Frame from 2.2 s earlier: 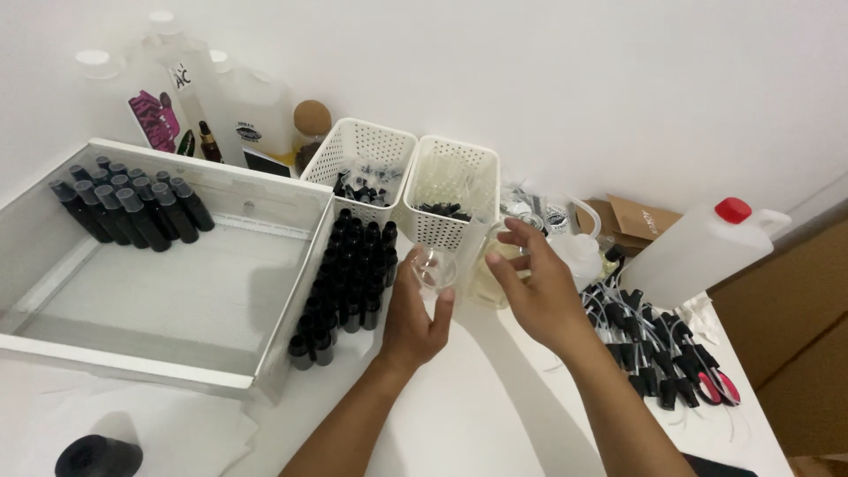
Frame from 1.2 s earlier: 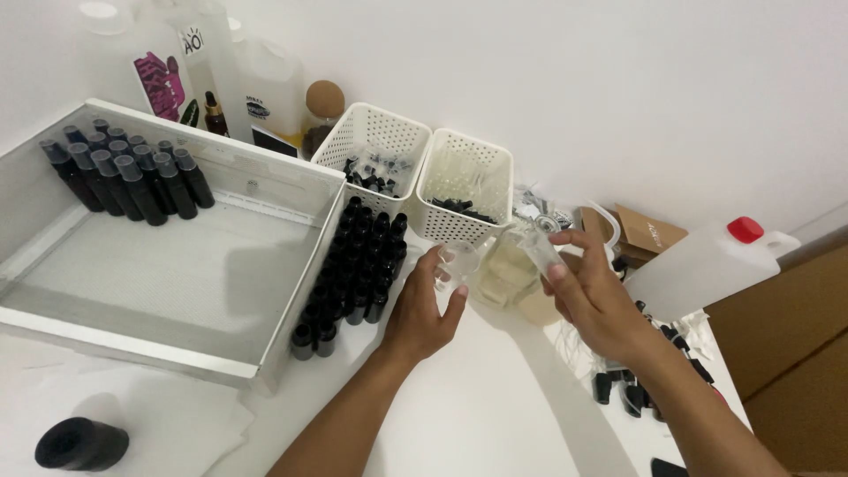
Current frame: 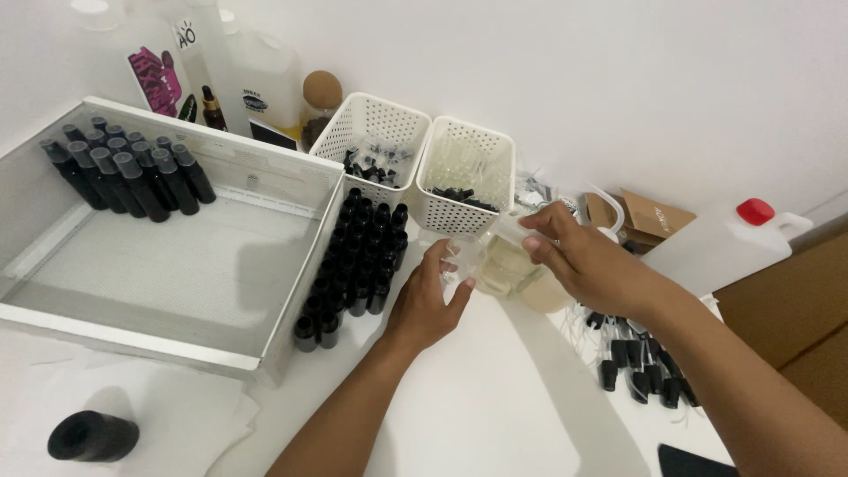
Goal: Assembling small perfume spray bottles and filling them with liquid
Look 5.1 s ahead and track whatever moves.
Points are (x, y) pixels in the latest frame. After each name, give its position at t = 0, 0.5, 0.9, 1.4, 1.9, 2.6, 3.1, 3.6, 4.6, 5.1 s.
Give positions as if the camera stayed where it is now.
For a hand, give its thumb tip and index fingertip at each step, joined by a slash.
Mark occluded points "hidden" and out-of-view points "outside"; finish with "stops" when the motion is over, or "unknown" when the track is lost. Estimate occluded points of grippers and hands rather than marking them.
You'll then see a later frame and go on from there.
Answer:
right hand: (530, 240)/(531, 230) (529, 241)/(531, 230) (534, 238)/(535, 226) (535, 236)/(537, 227) (539, 230)/(539, 219) stops

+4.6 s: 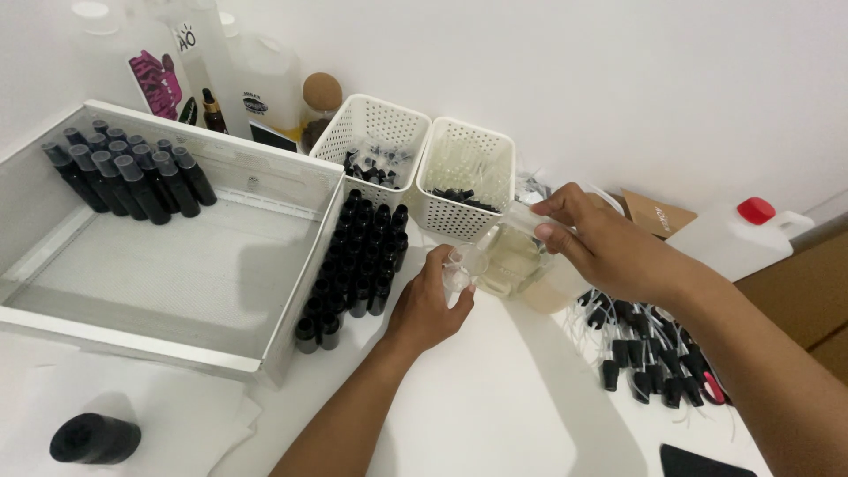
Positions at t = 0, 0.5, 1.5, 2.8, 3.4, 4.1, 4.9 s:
clear plastic measuring cylinder: (526, 220) (525, 221) (490, 251) (480, 243) (482, 230) stops
small clear glass beaker: (458, 272) (457, 273) (455, 274) (446, 266) (478, 280) (556, 266) (554, 269)
small black bottle: (329, 333) (329, 333) (329, 333) (329, 333) (329, 333) (328, 330) (406, 341)
left hand: (467, 291)/(450, 252) (467, 292)/(449, 253) (462, 288)/(452, 249) (456, 287)/(433, 245) (493, 308)/(470, 260) (314, 337)/(315, 326) (400, 339)/(399, 335)
right hand: (541, 229)/(543, 219) (540, 228)/(541, 217) (505, 267)/(505, 259) (480, 220)/(499, 200) (474, 308)/(503, 247) (543, 289)/(559, 243) (540, 294)/(552, 247)

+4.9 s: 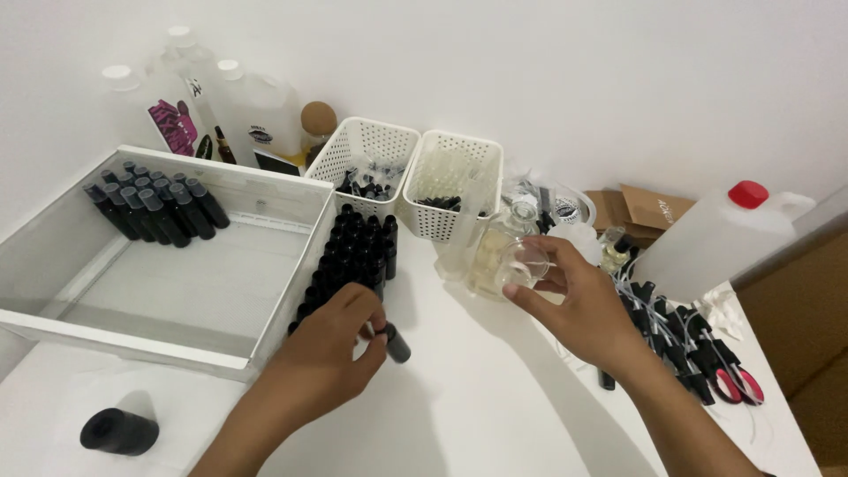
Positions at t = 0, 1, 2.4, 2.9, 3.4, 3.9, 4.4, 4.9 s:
small clear glass beaker: (526, 265) (566, 184) (478, 160) (470, 158) (468, 156) (467, 155) (465, 153) (460, 151)
small black bottle: (392, 342) (407, 179) (448, 193) stops
left hand: (380, 339)/(379, 335) (412, 172)/(410, 155) (448, 198)/(446, 171) (445, 198)/(442, 170) stops
right hand: (511, 289)/(525, 245) (547, 207)/(567, 149) (481, 179)/(477, 130) (480, 179)/(469, 129) (479, 172)/(466, 125) (481, 172)/(465, 125) (478, 169)/(461, 124) (472, 170)/(452, 128)

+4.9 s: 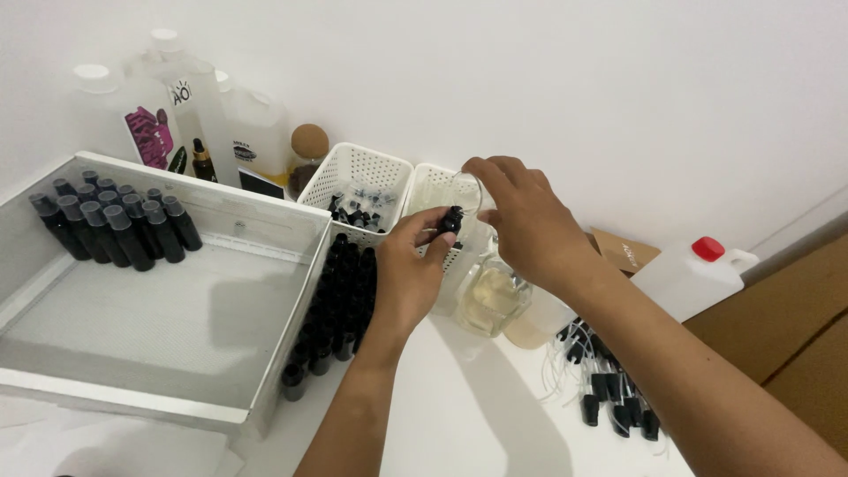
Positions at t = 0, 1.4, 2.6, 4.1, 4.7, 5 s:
small clear glass beaker: (472, 195) (473, 188) (516, 404) stops
black spray pump with dip tube: hidden hidden (592, 410) (553, 278) (508, 218) (496, 208)
left hand: (449, 236)/(446, 209) (444, 234)/(445, 209) (438, 231)/(434, 204) (453, 237)/(449, 212) (476, 242)/(475, 221) (468, 232)/(466, 213)
right hand: (488, 216)/(469, 173) (499, 205)/(438, 180) (574, 416)/(581, 391) (548, 288)/(552, 260) (510, 226)/(497, 204) (498, 214)/(489, 203)

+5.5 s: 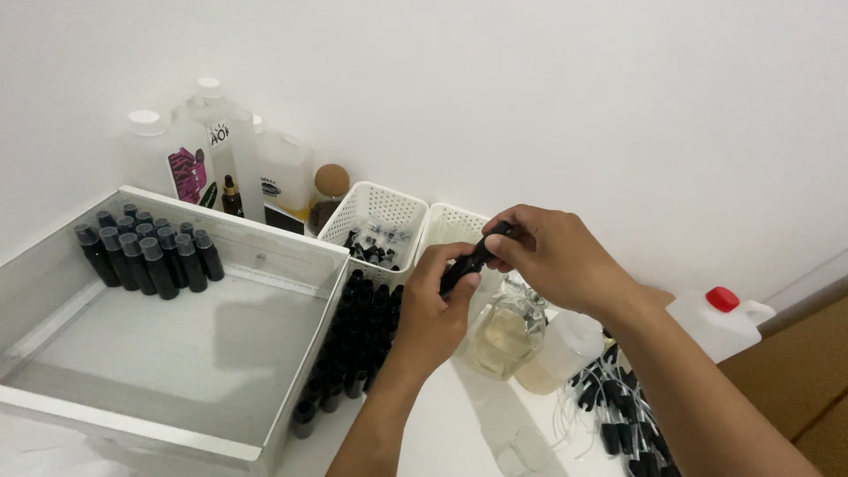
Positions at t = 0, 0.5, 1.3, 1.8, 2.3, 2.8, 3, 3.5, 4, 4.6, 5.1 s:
small black bottle: (460, 270) (450, 272) (447, 269) (446, 270) (442, 270) (461, 300) (464, 274) (455, 266) (528, 264) (552, 250) (551, 251)
black spray pump with dip tube: (497, 237) (483, 239) (475, 238) (473, 242) (469, 238) (472, 243) (475, 231) (462, 227) (521, 217) (548, 198) (546, 200)
left hand: (476, 273)/(472, 250) (476, 262)/(465, 248) (473, 262)/(456, 238) (475, 263)/(462, 242) (464, 261)/(455, 241) (462, 281)/(481, 287) (468, 271)/(482, 257) (466, 262)/(465, 231) (451, 256)/(441, 231) (366, 247)/(368, 239) (355, 238)/(354, 231)
right hand: (491, 242)/(488, 239) (455, 236)/(496, 271) (465, 243)/(477, 243) (471, 242)/(482, 243) (466, 242)/(465, 233) (464, 243)/(431, 263) (462, 231)/(442, 253) (462, 243)/(450, 214) (535, 290)/(538, 281) (559, 281)/(530, 250) (561, 287)/(532, 252)

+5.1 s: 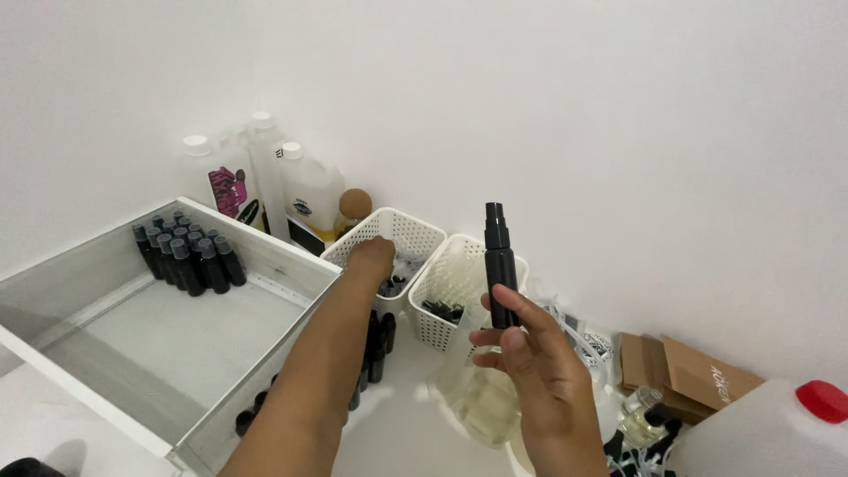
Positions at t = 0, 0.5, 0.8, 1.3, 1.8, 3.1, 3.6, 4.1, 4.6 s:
small black bottle: (502, 288) (458, 294) (423, 302) (422, 307) (380, 265) (172, 271) (190, 285) stops
black spray pump with dip tube: (496, 225) (444, 237) (410, 250) (429, 261) hidden hidden (185, 262) stops
small clear cap: hidden (406, 195) (404, 233) (431, 248) (386, 225) hidden (184, 258) stops
left hand: (379, 265)/(383, 258) (415, 195)/(421, 183) (413, 244)/(403, 223) (440, 225)/(470, 253) (394, 218)/(409, 228) (191, 258)/(184, 239) (442, 395)/(435, 353) (442, 403)/(444, 377) (435, 406)/(435, 376)
right hand: (513, 334)/(498, 289) (473, 329)/(456, 295) (436, 339)/(422, 308) (439, 339)/(483, 324) (516, 339)/(557, 325) (557, 357)/(572, 330) (598, 357)/(582, 364) (489, 409)/(563, 356) (484, 412)/(537, 371)

